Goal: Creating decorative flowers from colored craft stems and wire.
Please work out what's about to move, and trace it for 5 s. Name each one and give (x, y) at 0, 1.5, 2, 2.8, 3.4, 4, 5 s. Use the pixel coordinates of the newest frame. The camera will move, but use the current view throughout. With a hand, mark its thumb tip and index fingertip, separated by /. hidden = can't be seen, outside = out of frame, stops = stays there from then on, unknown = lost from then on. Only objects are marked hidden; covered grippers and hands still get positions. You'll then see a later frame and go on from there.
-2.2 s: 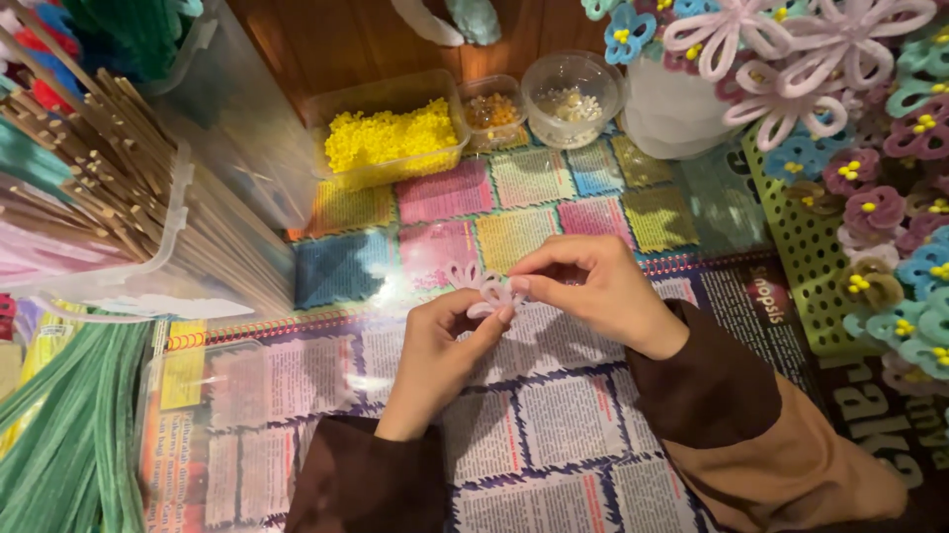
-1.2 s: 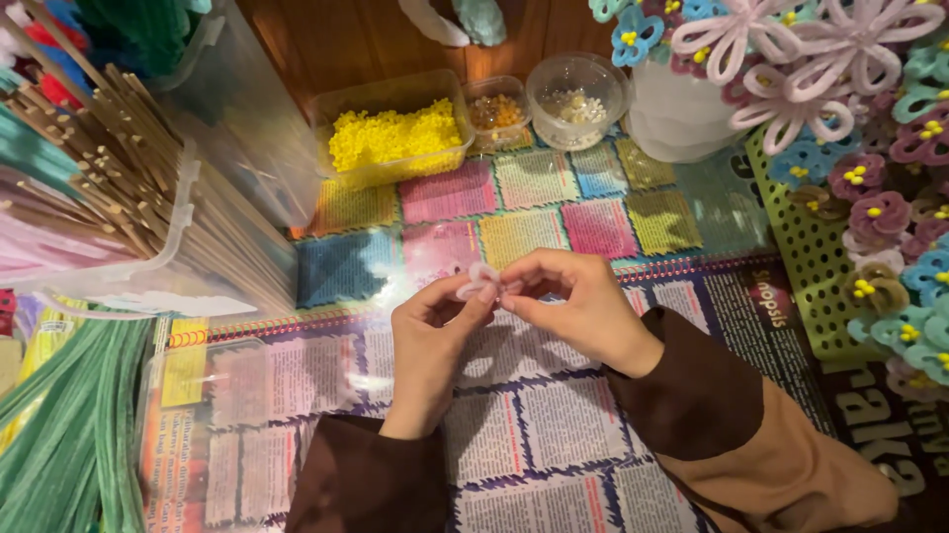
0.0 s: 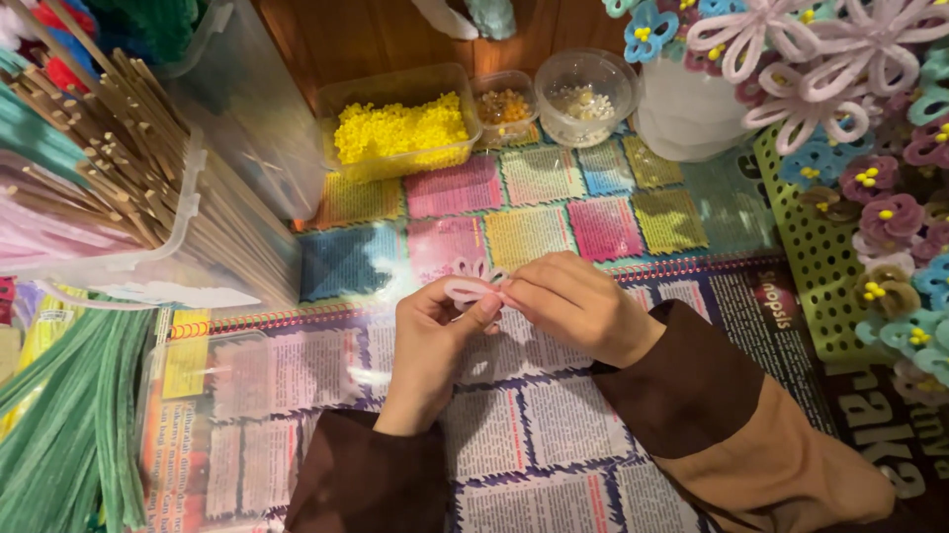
pale pink looped pipe-cleaner petals: (472, 292) (486, 299) (488, 287) (486, 274) (481, 283) (480, 276) (486, 277)
left hand: (494, 298)/(496, 294) (483, 293)/(483, 275) (484, 291)/(480, 274) (475, 283)/(471, 273) (478, 289)/(483, 296) (472, 284)/(479, 285) (484, 288)/(481, 278)
right hand: (514, 300)/(513, 285) (527, 306)/(515, 306) (514, 307)/(505, 285) (513, 284)/(513, 259) (526, 314)/(508, 294) (512, 299)/(508, 287) (503, 298)/(503, 287)

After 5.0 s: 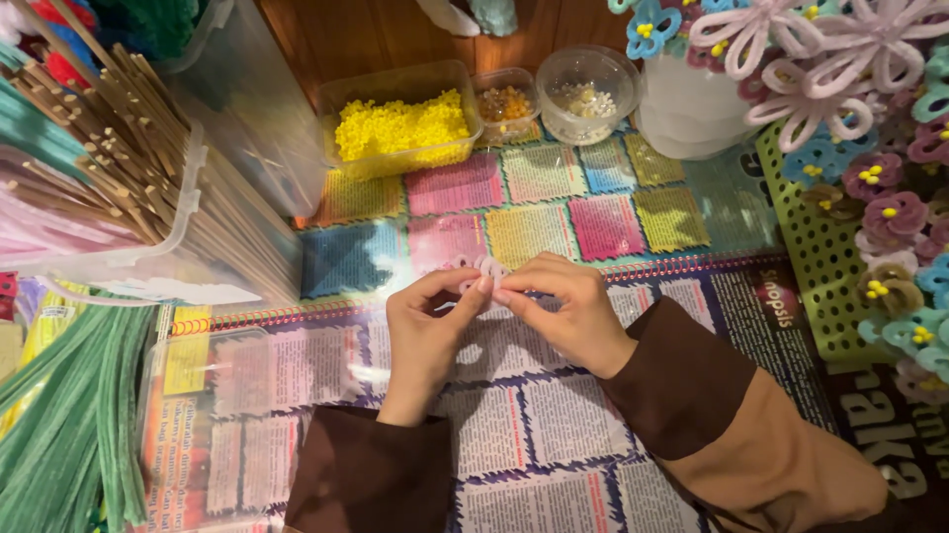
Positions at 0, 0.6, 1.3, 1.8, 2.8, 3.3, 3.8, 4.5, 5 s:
pale pink looped pipe-cleaner petals: (486, 275) (423, 252) (452, 260) (484, 282) (495, 293) (478, 283) (483, 287) (490, 297) (471, 294)
pale pink looped pipe-cleaner petals: hidden (478, 279) (539, 248) (519, 283) (533, 290) (536, 274) (524, 284) (528, 299) (509, 290)
left hand: (484, 287)/(481, 276) (425, 258)/(420, 240) (457, 269)/(445, 267) (486, 288)/(478, 279) (507, 302)/(498, 283) (490, 288)/(476, 280) (493, 292)/(483, 280) (510, 308)/(504, 301) (489, 296)/(480, 283)
right hand: (503, 297)/(503, 286) (510, 298)/(495, 274) (521, 268)/(517, 257) (508, 290)/(511, 277) (522, 289)/(521, 290) (525, 272)/(527, 276) (519, 278)/(514, 281) (513, 294)/(526, 273) (512, 301)/(517, 262)

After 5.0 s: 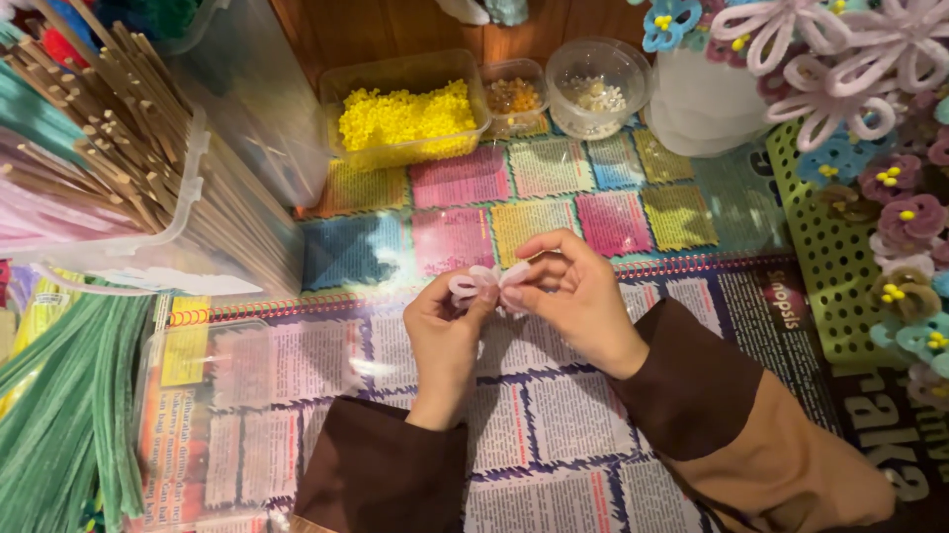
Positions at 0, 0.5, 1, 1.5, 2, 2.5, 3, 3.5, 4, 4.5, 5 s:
pale pink looped pipe-cleaner petals: (474, 286) (468, 289) (492, 295) (487, 299) (478, 303) (484, 300) (477, 292) (492, 300) (477, 303) stops
left hand: (492, 288)/(484, 275) (472, 301)/(479, 278) (488, 298)/(501, 274) (496, 309)/(495, 296) (482, 310)/(486, 294) (484, 306)/(488, 298) (477, 299)/(484, 282) (495, 309)/(492, 297) (476, 311)/(479, 295) (466, 308)/(471, 297) (474, 306)/(472, 294)
right hand: (516, 295)/(522, 255) (512, 306)/(501, 283) (522, 294)/(521, 281) (521, 297)/(518, 290) (516, 312)/(511, 292) (510, 315)/(511, 305) (517, 302)/(508, 287) (511, 304)/(505, 302) (506, 309)/(510, 295) (500, 312)/(505, 289) (505, 314)/(496, 296)

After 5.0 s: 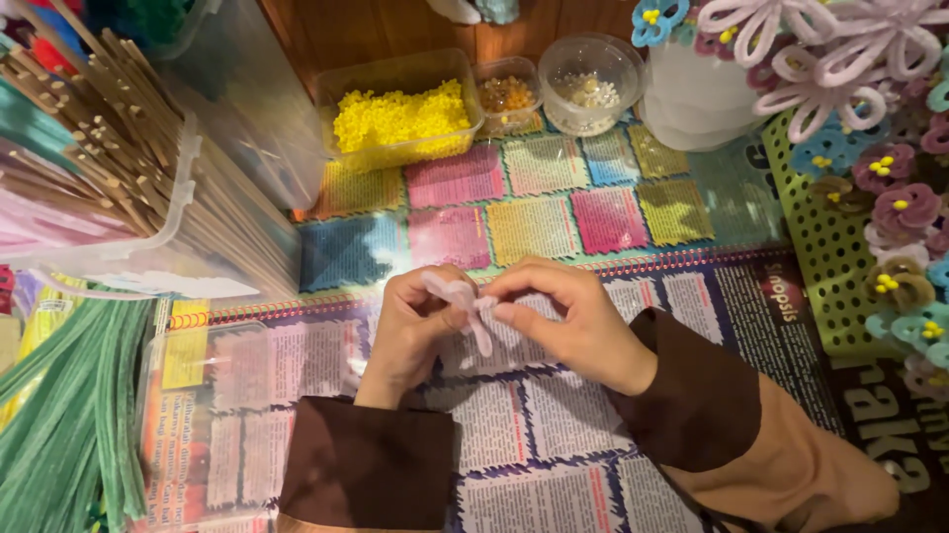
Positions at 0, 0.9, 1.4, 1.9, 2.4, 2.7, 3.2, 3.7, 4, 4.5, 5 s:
pale pink looped pipe-cleaner petals: (466, 303) (487, 298) (503, 282) (499, 280) (515, 292) (500, 285) (504, 287) (502, 279) (507, 287) (509, 280) (506, 288)
left hand: (468, 309)/(466, 297) (486, 297)/(490, 296) (487, 282)/(494, 273) (485, 284)/(467, 258) (499, 294)/(451, 219) (479, 277)/(444, 229) (496, 288)/(491, 277) (493, 283)/(488, 260) (495, 290)/(493, 276) (494, 285)/(464, 241) (493, 291)/(481, 281)
right hand: (499, 316)/(490, 298) (515, 300)/(509, 286) (520, 271)/(515, 266) (527, 272)/(526, 269) (529, 294)/(509, 251) (528, 291)/(519, 272) (515, 294)/(510, 285) (521, 277)/(518, 269) (515, 284)/(515, 275) (520, 278)/(518, 270) (519, 283)/(523, 272)

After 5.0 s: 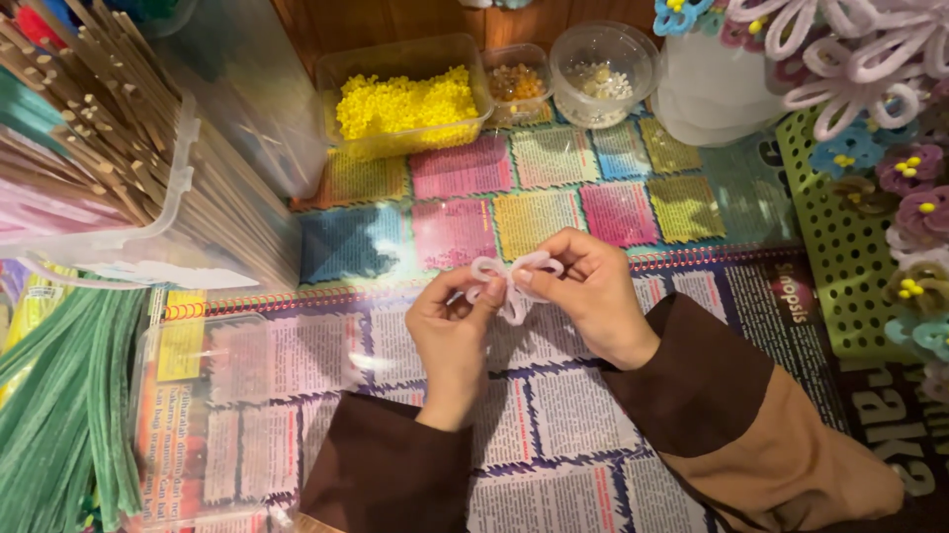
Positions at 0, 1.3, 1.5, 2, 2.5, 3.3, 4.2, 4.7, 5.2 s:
left hand: (498, 283)/(485, 273) (493, 280)/(499, 275) (494, 283)/(500, 279) (507, 290)/(506, 283) (496, 279)/(498, 274) (498, 283)/(490, 277) (498, 281)/(494, 277) (508, 295)/(505, 284) (502, 286)/(498, 271)
right hand: (525, 276)/(529, 265) (536, 274)/(536, 256) (538, 275)/(540, 256) (529, 294)/(528, 266) (532, 274)/(529, 251) (522, 295)/(520, 276) (533, 279)/(531, 254) (530, 286)/(528, 269) (535, 276)/(530, 245)

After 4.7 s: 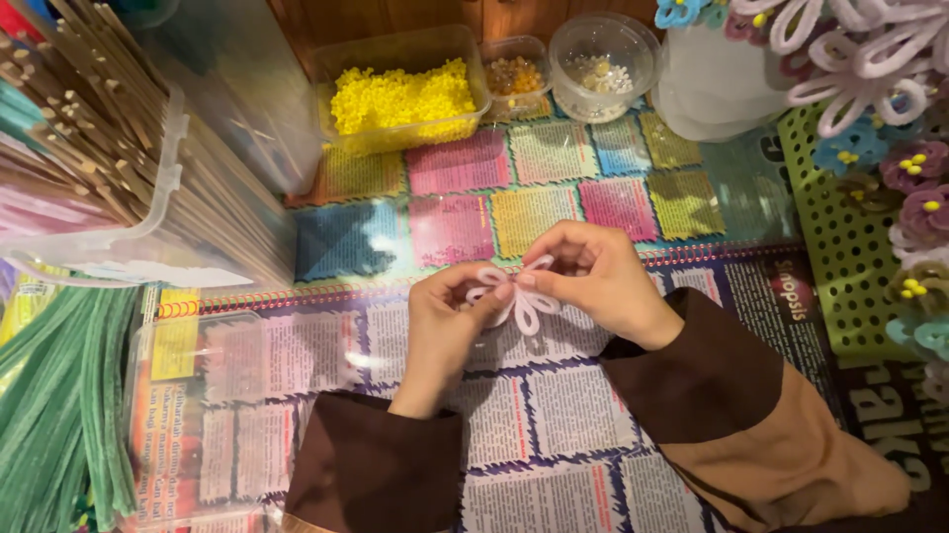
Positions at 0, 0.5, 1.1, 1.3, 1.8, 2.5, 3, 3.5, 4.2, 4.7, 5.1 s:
left hand: (506, 289)/(503, 278) (500, 279)/(497, 265) (495, 273)/(496, 272) (500, 275)/(500, 270) (499, 278)/(495, 277) (522, 296)/(511, 272) (505, 292)/(502, 280) (497, 277)/(497, 270) (514, 290)/(499, 262) (517, 300)/(496, 261) (521, 314)/(508, 262)
right hand: (529, 280)/(527, 263) (534, 270)/(529, 238) (533, 269)/(533, 235) (534, 267)/(530, 247) (521, 289)/(516, 268) (529, 297)/(520, 282) (522, 293)/(523, 258) (532, 272)/(549, 242) (534, 268)/(547, 244) (533, 276)/(545, 252) (535, 293)/(538, 264)

